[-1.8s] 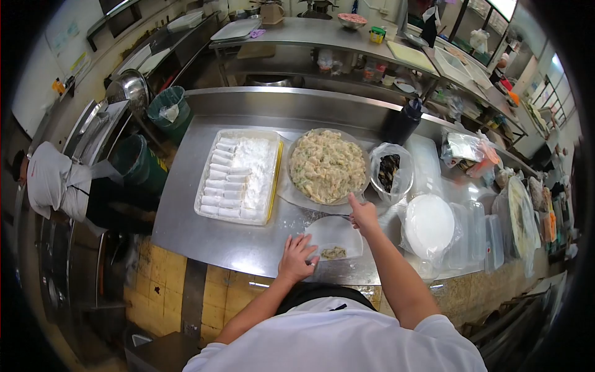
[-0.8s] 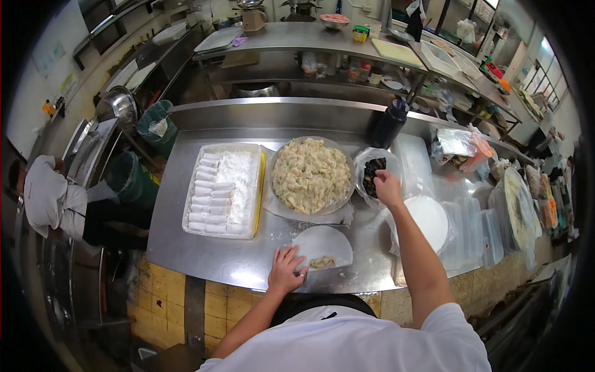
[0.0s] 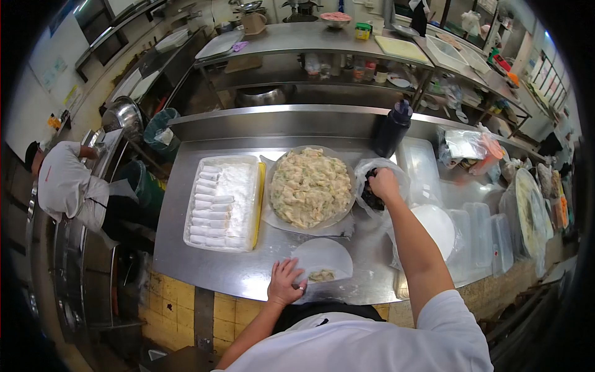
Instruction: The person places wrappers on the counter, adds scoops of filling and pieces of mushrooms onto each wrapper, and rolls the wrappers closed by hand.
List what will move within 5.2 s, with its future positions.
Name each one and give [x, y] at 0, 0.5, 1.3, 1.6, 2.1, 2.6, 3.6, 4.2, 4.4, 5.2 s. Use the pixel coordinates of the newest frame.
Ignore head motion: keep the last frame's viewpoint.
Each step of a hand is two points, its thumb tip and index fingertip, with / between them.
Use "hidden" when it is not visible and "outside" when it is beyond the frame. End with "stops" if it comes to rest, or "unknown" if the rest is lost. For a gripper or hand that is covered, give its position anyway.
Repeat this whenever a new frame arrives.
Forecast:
white round wrapper: [322, 259] [322, 259] [322, 259] [322, 259] [325, 262] [325, 263] [321, 269] [327, 283] [328, 281] [327, 277]
dark mushroom piece: hidden [370, 173] [315, 276] [320, 275] [321, 277] [322, 278] hidden hidden hidden hidden
left hand: [304, 282]/[302, 271] [303, 282]/[302, 272] [303, 283]/[302, 272] [296, 268]/[289, 258] [302, 273]/[297, 275] [311, 280]/[306, 280] [315, 306]/[319, 278] [322, 299]/[322, 292] [323, 290]/[323, 288] [322, 288]/[327, 278]
right hand: [372, 179]/[376, 175] [374, 175]/[376, 172] [324, 278]/[321, 275] [348, 263]/[354, 259] [338, 279]/[343, 281] [338, 282]/[342, 281] [332, 299]/[328, 279] [329, 301]/[329, 293] [331, 293]/[332, 286] [332, 288]/[332, 280]

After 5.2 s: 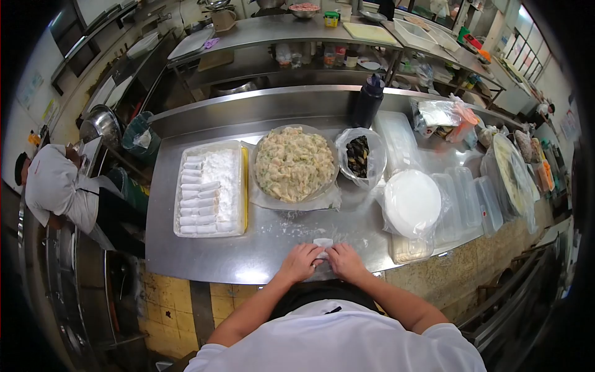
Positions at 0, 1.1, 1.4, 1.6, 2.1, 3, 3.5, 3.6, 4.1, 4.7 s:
white round wrapper: [323, 249] [324, 250] [324, 250] [324, 249] [321, 246] [237, 191] [205, 179] [203, 178] [208, 179] [208, 179]
left hand: [319, 260]/[322, 249] [320, 263]/[321, 251] [320, 262]/[321, 251] [321, 261]/[321, 251] [320, 251]/[320, 241] [270, 254]/[259, 242] [268, 253]/[258, 242] [270, 254]/[260, 243] [278, 261]/[270, 247] [340, 259]/[338, 241]
right hand: [329, 260]/[327, 252] [333, 245]/[317, 233] [347, 249]/[332, 242] [351, 257]/[340, 245] [329, 252]/[327, 242] [242, 195]/[239, 187] [212, 182]/[210, 177] [210, 181]/[207, 174] [332, 241]/[334, 232] [402, 237]/[404, 234]

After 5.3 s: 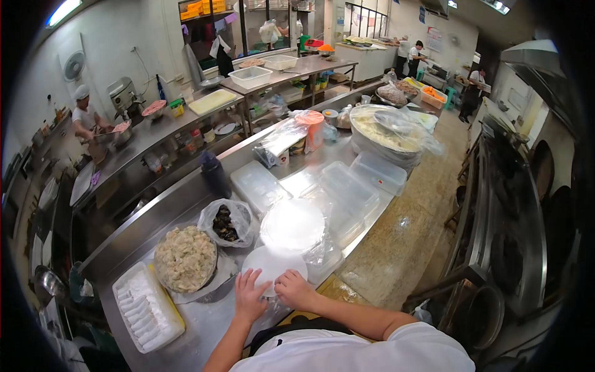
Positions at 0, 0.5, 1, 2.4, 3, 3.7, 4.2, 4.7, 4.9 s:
white round wrapper: [274, 269] [226, 313] stops
scoop of pale filling: hidden hidden hidden hidden hidden [206, 278] [224, 320] [230, 326] [232, 325]
left hand: [265, 295]/[270, 281] [223, 340]/[223, 332] [217, 336]/[213, 335] [226, 332]/[222, 330] [226, 332]/[221, 331] [223, 334]/[215, 333] [218, 337]/[209, 335] stops
right hand: [281, 292]/[279, 288] [246, 324]/[243, 321] [240, 320]/[245, 315] [198, 274]/[199, 275] [203, 280]/[207, 278] [198, 284]/[202, 281] [216, 326]/[215, 324] [225, 329]/[223, 328] [227, 327]/[226, 326]

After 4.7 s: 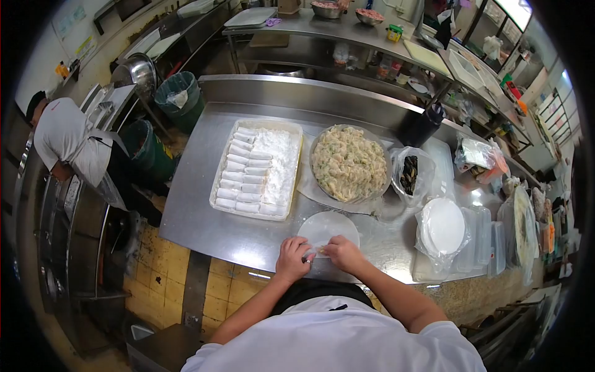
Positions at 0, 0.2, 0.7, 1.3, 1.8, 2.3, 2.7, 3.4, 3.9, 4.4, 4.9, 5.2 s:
dark mushroom piece: hidden hidden hidden hidden hidden hidden hidden [412, 172] [334, 249] stops
right hand: [327, 254]/[326, 252] [329, 253]/[328, 251] [333, 256]/[332, 247] [338, 254]/[338, 243] [391, 211]/[392, 206] [411, 183]/[411, 179] [412, 180]/[411, 179] [418, 175]/[417, 174] [343, 252]/[338, 248] [342, 242]/[343, 234] [358, 216]/[370, 210] [366, 209]/[379, 210]

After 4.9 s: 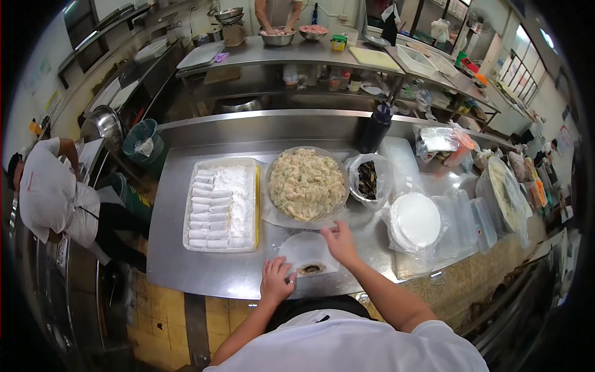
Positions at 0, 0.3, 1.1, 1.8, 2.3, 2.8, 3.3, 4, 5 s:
white round wrapper: [308, 254] [308, 255] [305, 254] [311, 253] [308, 257] [306, 257] [305, 271] [309, 279] [309, 274]
left hand: [295, 276]/[290, 266] [289, 271]/[282, 259] [287, 271]/[282, 272] [312, 275]/[310, 273] [306, 282]/[304, 264] [306, 287]/[310, 266] [299, 301]/[307, 279] [301, 300]/[305, 289] [304, 285]/[305, 277]
right hand: [321, 232]/[334, 223] [330, 223]/[346, 221] [330, 272]/[331, 271] [320, 275]/[323, 274] [317, 278]/[316, 274] [314, 285]/[311, 275] [317, 299]/[313, 282] [315, 302]/[314, 291] [315, 289]/[315, 282]

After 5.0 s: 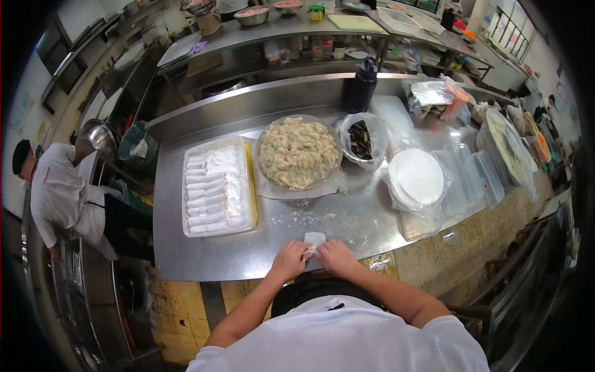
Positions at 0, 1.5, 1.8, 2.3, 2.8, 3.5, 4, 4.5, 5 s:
white round wrapper: [314, 245] [315, 243] [315, 242] [311, 240] [307, 236] [222, 165] [212, 170] stops
left hand: [309, 256]/[309, 248] [312, 255]/[312, 243] [312, 254]/[312, 243] [311, 247]/[311, 236] [304, 238]/[299, 225] [283, 247]/[272, 238] [283, 247]/[271, 236] [287, 251]/[278, 238] [328, 246]/[323, 231]
right hand: [320, 260]/[319, 252] [327, 239]/[311, 233] [343, 241]/[330, 235] [320, 250]/[316, 239] [316, 243]/[311, 229] [225, 166]/[223, 158] [219, 172]/[213, 167] [282, 224]/[280, 215] [347, 237]/[348, 230]

